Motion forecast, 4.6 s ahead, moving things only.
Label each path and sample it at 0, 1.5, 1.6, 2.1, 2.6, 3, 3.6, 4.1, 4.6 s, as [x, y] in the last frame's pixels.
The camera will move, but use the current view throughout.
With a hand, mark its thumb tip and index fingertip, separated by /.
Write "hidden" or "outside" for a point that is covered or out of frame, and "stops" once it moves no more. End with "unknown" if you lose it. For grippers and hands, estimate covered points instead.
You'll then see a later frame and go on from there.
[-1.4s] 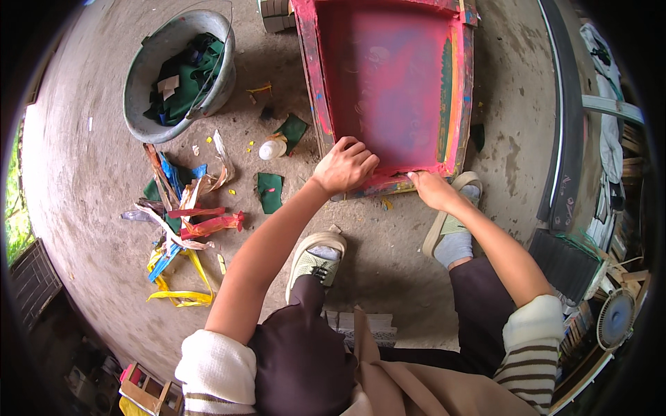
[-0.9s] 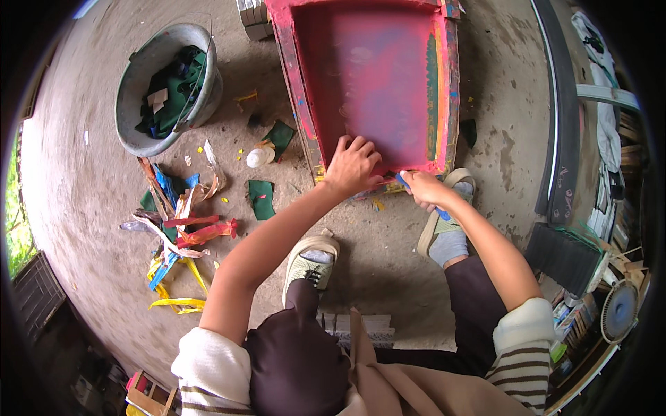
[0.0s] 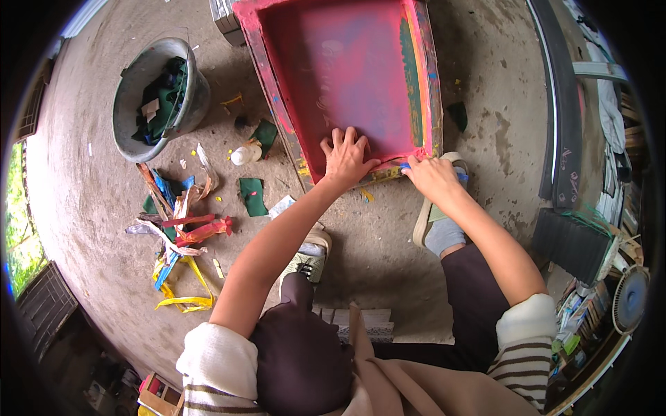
blue-handled scraper: [432, 172] [468, 123] [479, 125] [471, 135] stops
left hand: [377, 164]/[362, 149] [378, 150]/[379, 137] [385, 154]/[384, 142] [383, 155]/[381, 138] [380, 161]/[378, 145] [377, 150]/[378, 140] [372, 147]/[380, 135] [377, 159]/[371, 149] [376, 158]/[373, 155]
right hand: [404, 170]/[417, 166] [464, 124]/[461, 130] [478, 128]/[480, 131] [396, 155]/[395, 145] [392, 153]/[393, 149] [394, 148]/[391, 142] [394, 148]/[394, 141] [391, 154]/[389, 148] [389, 157]/[386, 151]

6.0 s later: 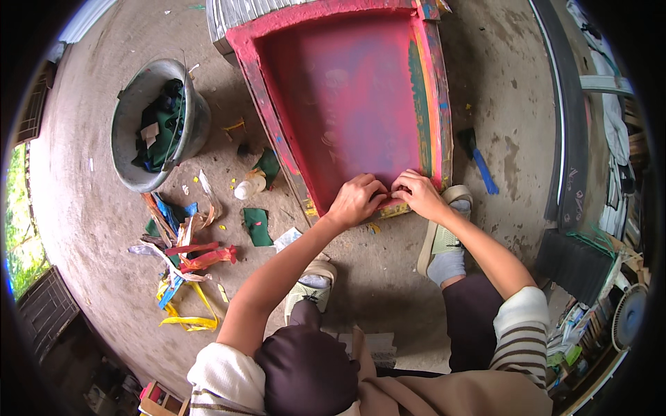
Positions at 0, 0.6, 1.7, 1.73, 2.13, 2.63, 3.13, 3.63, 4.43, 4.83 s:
left hand: [384, 196]/[382, 191] [398, 201]/[385, 188] [398, 217]/[389, 195] [398, 218]/[390, 195] [400, 212]/[388, 193] [400, 211]/[386, 184] [398, 214]/[387, 191] [398, 215]/[388, 192] [394, 207]/[387, 187] [378, 190]/[385, 165]
right hand: [397, 194]/[398, 189] [400, 192]/[397, 186] [395, 196]/[397, 191] [395, 197]/[397, 192] [412, 195]/[405, 176] [394, 207]/[398, 186] [390, 207]/[399, 189] [390, 205]/[401, 192] [413, 183]/[407, 167] [449, 159]/[450, 145]

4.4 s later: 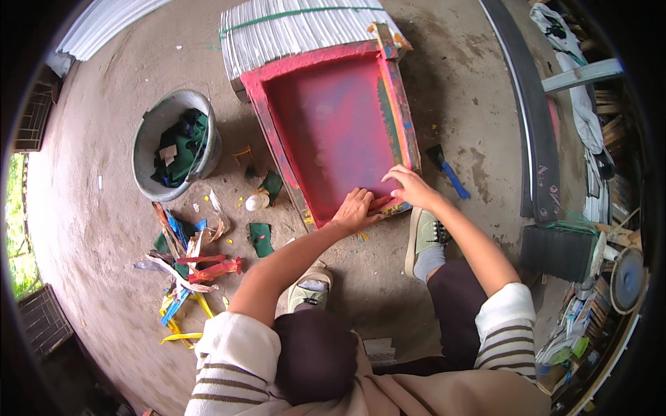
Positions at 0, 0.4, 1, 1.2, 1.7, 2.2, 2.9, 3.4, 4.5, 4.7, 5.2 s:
left hand: [377, 218]/[370, 201] [362, 201]/[366, 180] [356, 203]/[355, 181] [383, 212]/[377, 190] [384, 216]/[371, 198] [375, 224]/[370, 208] [375, 224]/[371, 206] [374, 223]/[370, 205] [375, 197]/[366, 190] [384, 194]/[375, 192] [377, 197]/[373, 191]
right hand: [392, 195]/[385, 181] [417, 167]/[418, 157] [406, 182]/[405, 176] [410, 164]/[406, 158] [393, 195]/[386, 190] [384, 215]/[383, 201] [380, 209]/[383, 201] [386, 203]/[383, 200] [381, 193]/[379, 184] [384, 195]/[386, 187] [390, 192]/[390, 189]

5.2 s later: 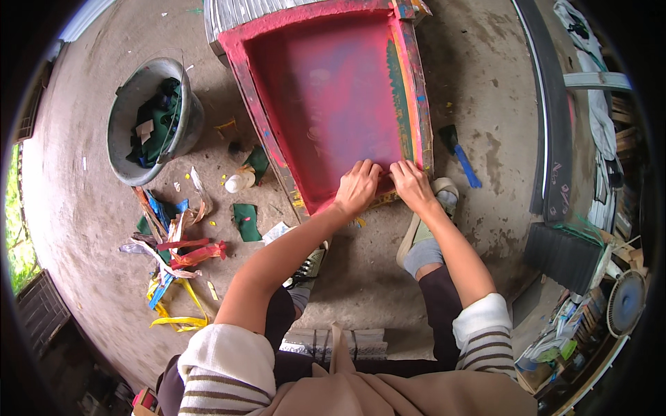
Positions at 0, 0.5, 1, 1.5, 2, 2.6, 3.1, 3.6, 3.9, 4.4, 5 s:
pink paint-covered tape strip: [383, 184] [403, 173] [383, 183] [392, 183] [394, 177] [380, 178] [376, 182] [351, 164] [344, 184] [356, 175] [340, 190]
left hand: [380, 179]/[377, 172] [397, 173]/[397, 162] [384, 179]/[387, 173] [389, 183]/[379, 175] [390, 176]/[374, 172] [396, 175]/[372, 181] [381, 177]/[377, 183] [359, 146]/[360, 155] [365, 145]/[368, 148] [313, 153]/[303, 135] [307, 150]/[303, 128]
right hand: [395, 174]/[396, 171] [415, 163]/[414, 162] [412, 178]/[413, 174] [406, 182]/[408, 178] [412, 176]/[413, 167] [401, 132]/[420, 127] [399, 133]/[417, 127] [404, 131]/[424, 127] [416, 139]/[440, 123] [400, 157]/[406, 147] [350, 183]/[357, 170]

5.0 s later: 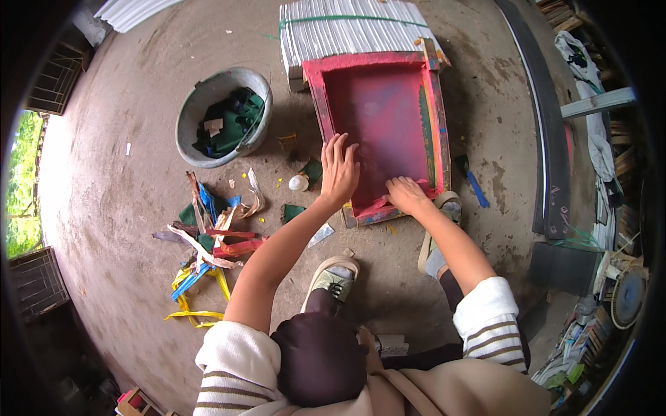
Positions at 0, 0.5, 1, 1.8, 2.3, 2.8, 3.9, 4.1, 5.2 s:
pink paint-covered tape strip: [376, 204] [381, 210] [378, 211] [406, 227] [406, 202] [408, 214] [367, 219] [367, 218] [368, 237]
pink wooden screen-printing frame: [379, 133] [381, 128] [384, 129] [379, 129] [380, 129] [381, 129] [380, 130] [380, 131] [361, 133]
left hand: [357, 163]/[357, 145] [359, 156]/[359, 144] [358, 156]/[359, 146] [357, 157]/[358, 150] [358, 157]/[359, 149] [356, 155]/[357, 145] [366, 162]/[370, 153] [382, 190]/[381, 182] [341, 222]/[362, 212]
right hand: [385, 198]/[390, 188] [385, 198]/[390, 199] [377, 209]/[383, 209] [368, 215]/[368, 203] [365, 212]/[366, 204] [368, 207]/[368, 205] [364, 221]/[369, 224] [362, 221]/[369, 223] [354, 226]/[358, 230]

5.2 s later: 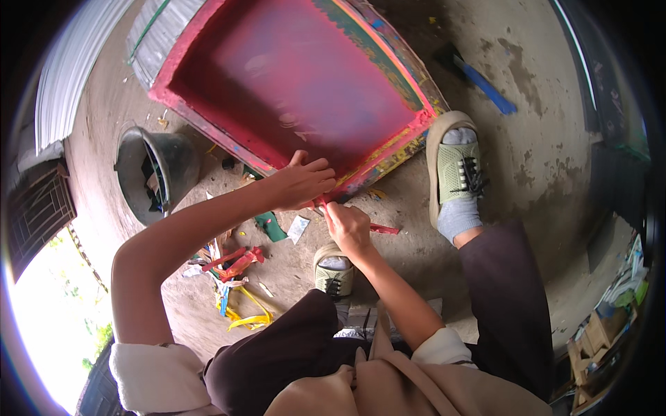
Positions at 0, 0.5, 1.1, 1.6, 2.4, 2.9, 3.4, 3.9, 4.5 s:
pink paint-covered tape strip: [349, 215] [369, 224] [368, 223] [394, 214] [372, 182] [372, 174] [299, 140] [316, 144] [343, 146]
pink wooden screen-printing frame: [297, 83] [296, 81] [292, 81] [294, 76] [276, 82] [283, 82] [283, 84] [290, 76] [290, 76]
left hand: [310, 210]/[328, 189] [308, 206]/[325, 183] [315, 204]/[321, 184] [321, 197]/[333, 167] [222, 107]/[203, 111] [217, 110]/[203, 118] [210, 113]/[198, 118] [212, 121]/[207, 120] [215, 108]/[210, 112]
right hand: [326, 209]/[330, 214] [323, 209]/[329, 213] [317, 207]/[323, 211] [336, 185]/[340, 176] [322, 159]/[335, 157] [331, 167]/[337, 171] [296, 136]/[320, 141] [346, 158]/[342, 142] [258, 120]/[289, 130]

